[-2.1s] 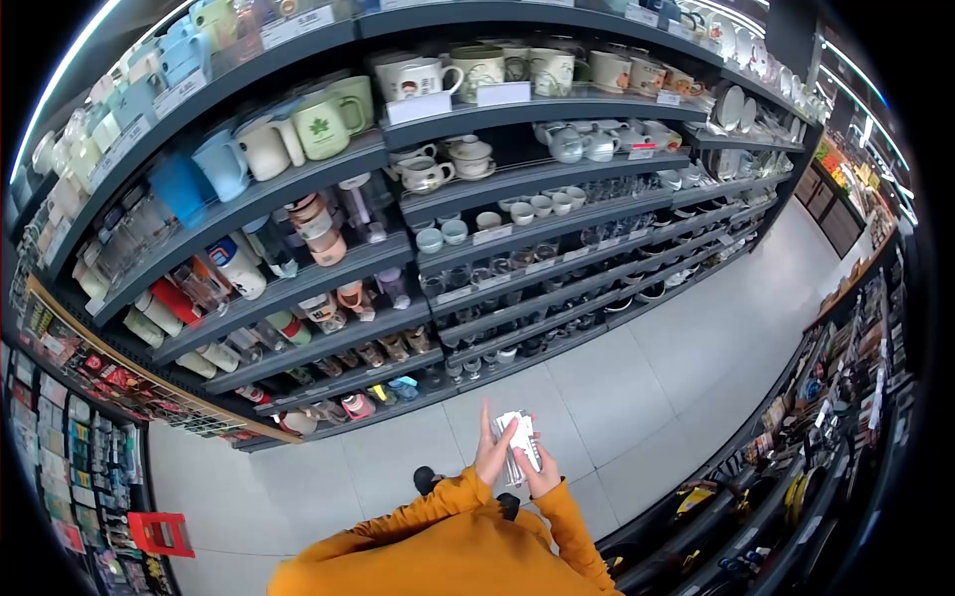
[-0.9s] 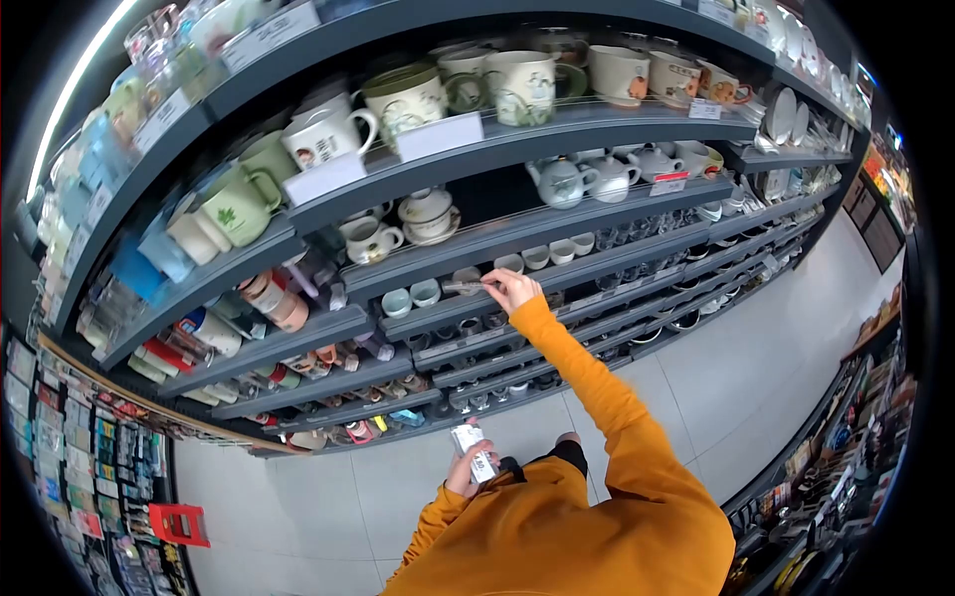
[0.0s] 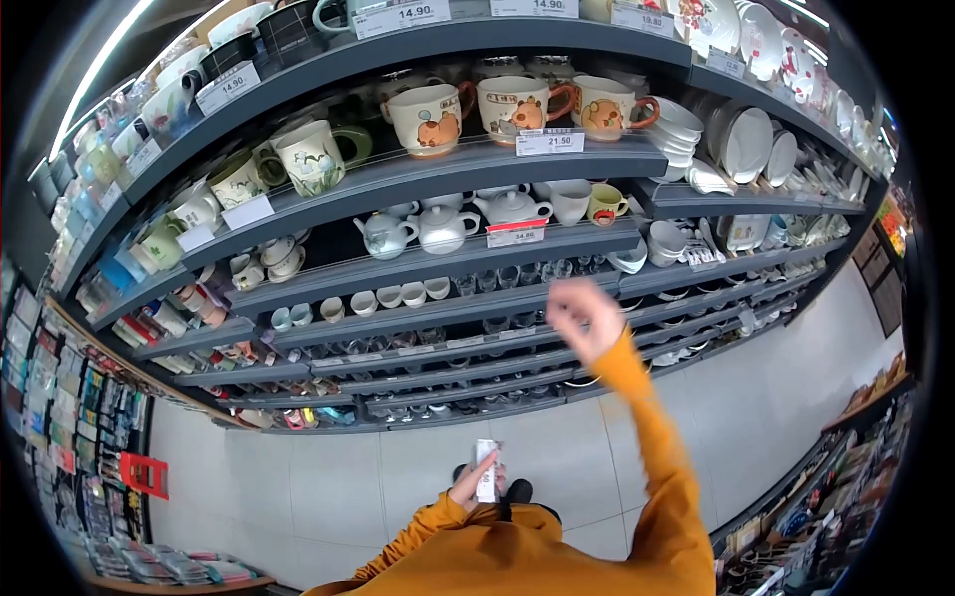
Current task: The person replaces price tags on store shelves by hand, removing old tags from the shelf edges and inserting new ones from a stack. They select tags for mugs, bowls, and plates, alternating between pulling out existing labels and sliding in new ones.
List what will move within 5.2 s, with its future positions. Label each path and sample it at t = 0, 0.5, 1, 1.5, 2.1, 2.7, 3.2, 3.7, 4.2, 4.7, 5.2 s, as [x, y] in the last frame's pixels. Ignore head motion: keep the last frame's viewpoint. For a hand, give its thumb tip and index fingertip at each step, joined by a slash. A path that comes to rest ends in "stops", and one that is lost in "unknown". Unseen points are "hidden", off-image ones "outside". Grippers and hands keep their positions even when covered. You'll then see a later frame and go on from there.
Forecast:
stack of white price tags: [486, 469] [522, 481] [513, 479] [514, 549] [574, 553] [683, 504] [713, 476] [705, 442] [687, 390] [691, 393] [739, 381]
white price tag marked 21.50: [549, 143] [547, 141] [545, 143] [515, 478] hidden hidden hidden hidden hidden hidden hidden
white price tag: hidden hidden hidden [706, 266] [706, 266] [706, 266] [706, 266] [706, 266] [706, 266] [705, 266] [728, 269]
left hand: [494, 456]/[502, 450] [527, 460]/[544, 459] [511, 460]/[530, 460] [499, 539]/[519, 527] [571, 547]/[567, 529] [691, 493]/[670, 475] [716, 457]/[709, 446] [696, 426]/[693, 413] [685, 372]/[675, 358] [694, 377]/[689, 367] [738, 362]/[726, 357]
right hand: [554, 319]/[557, 302] [571, 133]/[570, 125] [569, 135]/[573, 129] [540, 479]/[537, 474] [588, 565]/[582, 564] [688, 509]/[677, 521] [716, 475]/[709, 495] [706, 440]/[709, 466] [701, 392]/[693, 412] [717, 266]/[714, 258] [745, 276]/[742, 275]

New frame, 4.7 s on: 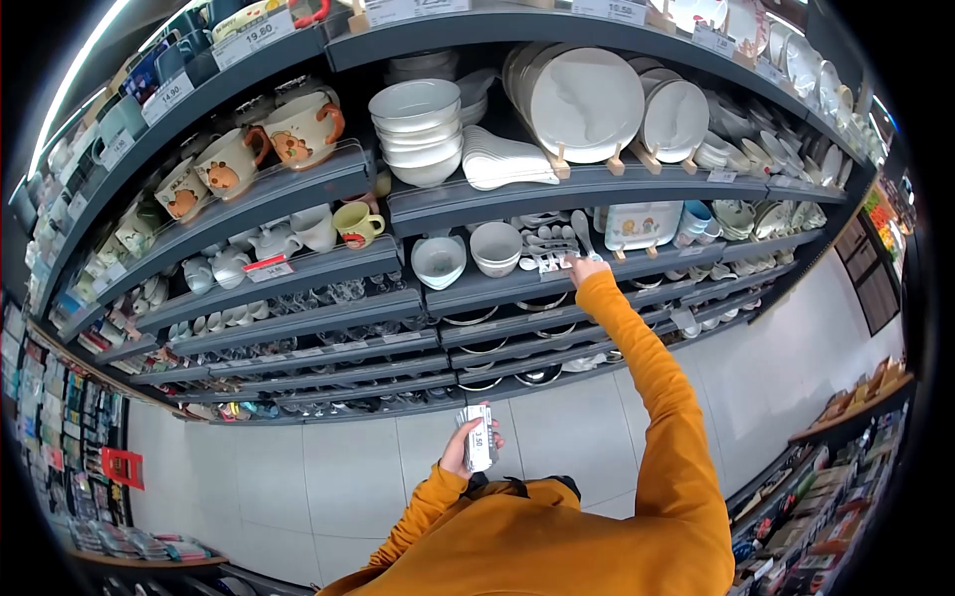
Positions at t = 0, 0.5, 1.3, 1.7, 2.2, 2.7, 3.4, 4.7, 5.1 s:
stack of white price tags: [477, 438] [568, 430] [684, 355] [690, 298] [719, 308] [749, 341] [753, 318] [780, 262] [805, 286]
white price tag: [560, 271] [581, 277] hidden hidden hidden hidden hidden hidden hidden
white price tag: [691, 250] [691, 250] [691, 250] [707, 233] hidden hidden hidden hidden hidden
white price tag marked 5.90: [721, 176] [721, 176] [721, 176] [721, 176] [721, 176] [721, 176] [749, 271] hidden hidden
white price tag: [782, 182] [782, 182] [782, 182] [782, 182] [782, 182] [782, 182] [782, 182] [800, 251] hidden
left hand: [478, 421]/[488, 405] [563, 408]/[556, 396] [689, 337]/[690, 338] [689, 281]/[693, 288] [714, 290]/[716, 288] [741, 326]/[745, 328] [745, 306]/[744, 304] [777, 252]/[778, 255] [803, 274]/[801, 278]
right hand: [570, 272]/[569, 262] [603, 287]/[601, 286] [713, 264]/[714, 254] [719, 242]/[717, 245] [756, 218]/[750, 213] [769, 192]/[762, 189] [770, 263]/[768, 269] [791, 254]/[786, 258] [817, 185]/[813, 185]

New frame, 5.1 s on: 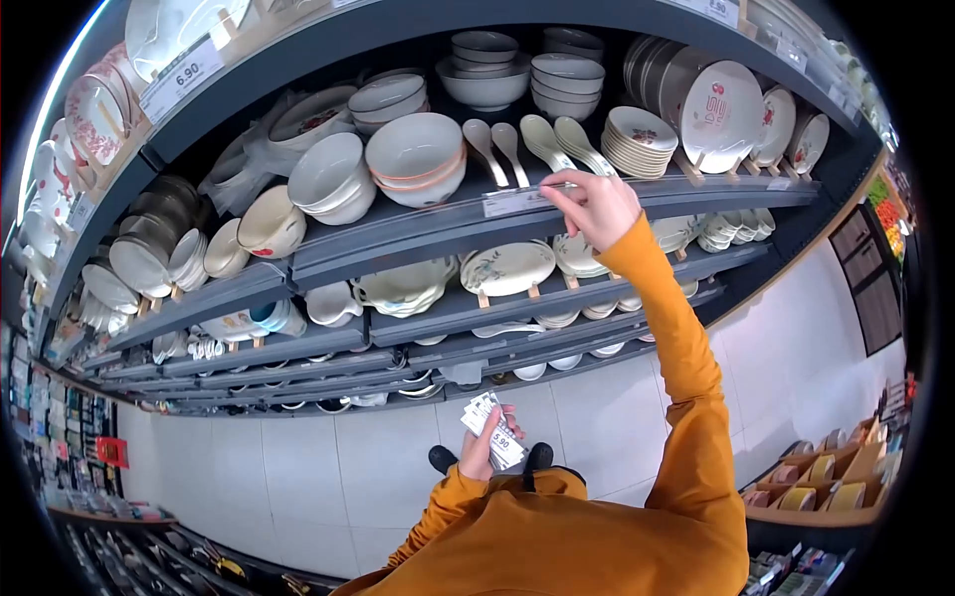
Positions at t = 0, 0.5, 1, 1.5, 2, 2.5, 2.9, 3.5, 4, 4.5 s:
stack of white price tags: [494, 431] [506, 420] [547, 447] [640, 402] [717, 355] [761, 330] [753, 325] [743, 352] [711, 391] [579, 528]
white price tag: [516, 201] [514, 403] hidden hidden hidden hidden hidden hidden hidden hidden
white price tag marked 24.50: hidden hidden hidden hidden [722, 362] [765, 337] [757, 330] [747, 356] hidden hidden
left hand: [491, 408]/[506, 408] [488, 409]/[503, 399] [558, 430]/[563, 430] [646, 383]/[646, 382] [719, 336]/[716, 337] [755, 313]/[764, 312] [751, 310]/[750, 309] [742, 332]/[739, 334] [693, 378]/[702, 376] [561, 525]/[571, 508]
right hand: [550, 194]/[551, 193] [541, 403]/[543, 410] [643, 363]/[645, 354] [685, 267]/[685, 263] [764, 301]/[763, 298] [803, 185]/[799, 181] [762, 307]/[757, 308] [757, 248]/[757, 247] [717, 386]/[716, 382] [581, 533]/[572, 514]

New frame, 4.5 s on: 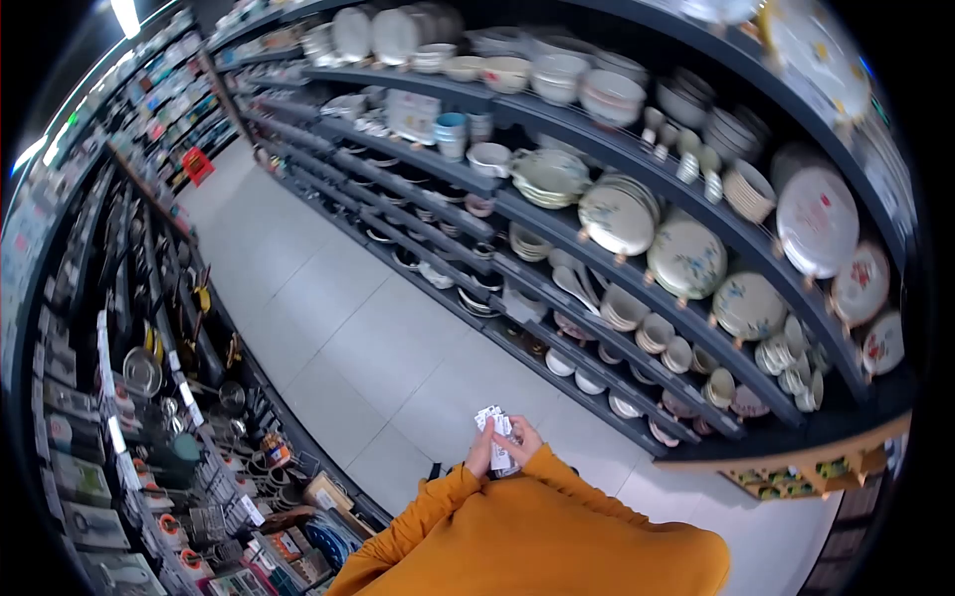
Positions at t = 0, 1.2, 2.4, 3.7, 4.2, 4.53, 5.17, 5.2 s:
stack of white price tags: [497, 438] [262, 290] [207, 219] [209, 175] [222, 167] [229, 153] [212, 174] [210, 173]
left hand: [490, 417]/[507, 420] [244, 277]/[252, 278] [203, 208]/[206, 209] [203, 172]/[209, 175] [219, 157]/[225, 158] [228, 144]/[236, 147] [207, 171]/[212, 172] [206, 170]/[210, 171]
right hand: [496, 438]/[504, 420] [269, 287]/[274, 303] [204, 229]/[208, 233] [215, 172]/[218, 172] [227, 165]/[227, 170] [229, 152]/[233, 157] [213, 178]/[217, 179] [211, 176]/[215, 178]

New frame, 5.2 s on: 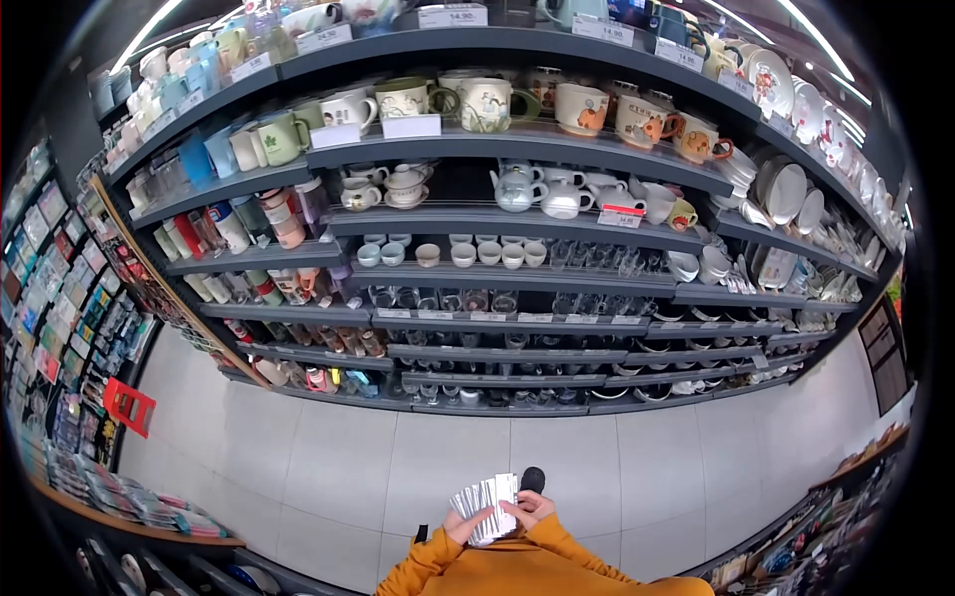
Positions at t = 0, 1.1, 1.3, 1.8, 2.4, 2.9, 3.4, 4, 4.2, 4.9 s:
stack of white price tags: [488, 505] [443, 532] [436, 533] [433, 526] [443, 529] [443, 531] [468, 536] [517, 545] [528, 553] [542, 543]
left hand: [490, 509]/[493, 502] [436, 533]/[441, 523] [436, 536]/[440, 524] [430, 532]/[431, 516] [437, 529]/[442, 518] [436, 533]/[440, 526] [453, 542]/[457, 533] [518, 553]/[516, 540] [535, 556]/[530, 545] [539, 546]/[532, 534]
right hand: [503, 507]/[509, 503] [458, 536]/[468, 526] [453, 538]/[456, 525] [458, 524]/[463, 501] [457, 530]/[470, 513] [457, 536]/[465, 517] [485, 539]/[488, 526] [539, 530]/[529, 528] [545, 541]/[537, 534] [555, 535]/[558, 524]

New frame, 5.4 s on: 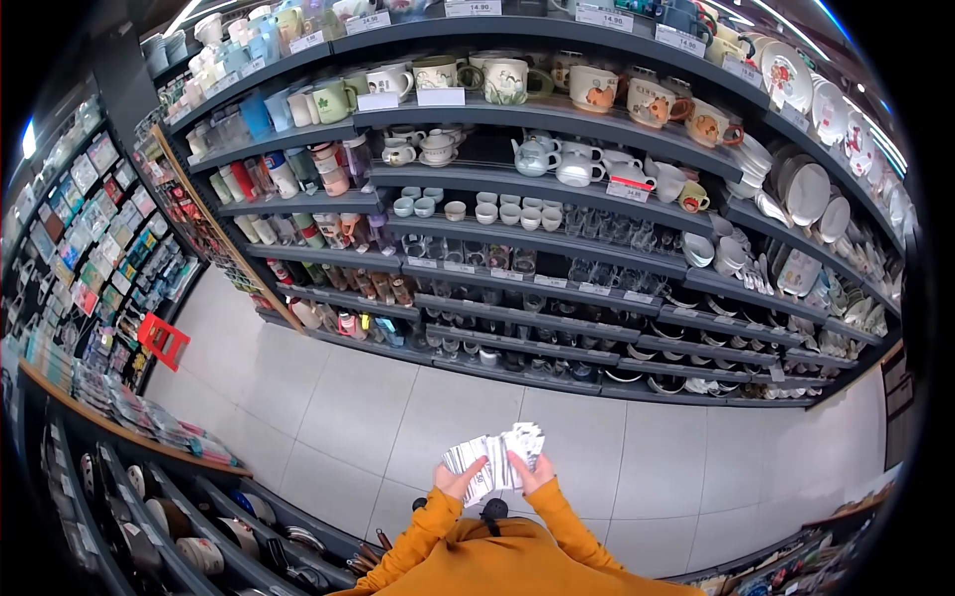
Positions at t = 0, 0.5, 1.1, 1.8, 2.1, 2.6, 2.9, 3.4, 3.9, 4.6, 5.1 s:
left hand: [482, 463]/[479, 455] [484, 459]/[488, 455] [488, 468]/[489, 459] [495, 474]/[494, 467] [494, 469]/[496, 466] [493, 470]/[491, 464] stops
right hand: [513, 455]/[515, 448] [506, 459]/[506, 453] [509, 467]/[512, 459] [508, 470]/[509, 462] [504, 473]/[504, 467] [504, 471]/[506, 463] [508, 467]/[512, 462] [512, 467]/[513, 463] [506, 472]/[509, 466] [516, 472]/[516, 469] [521, 471]/[523, 465]

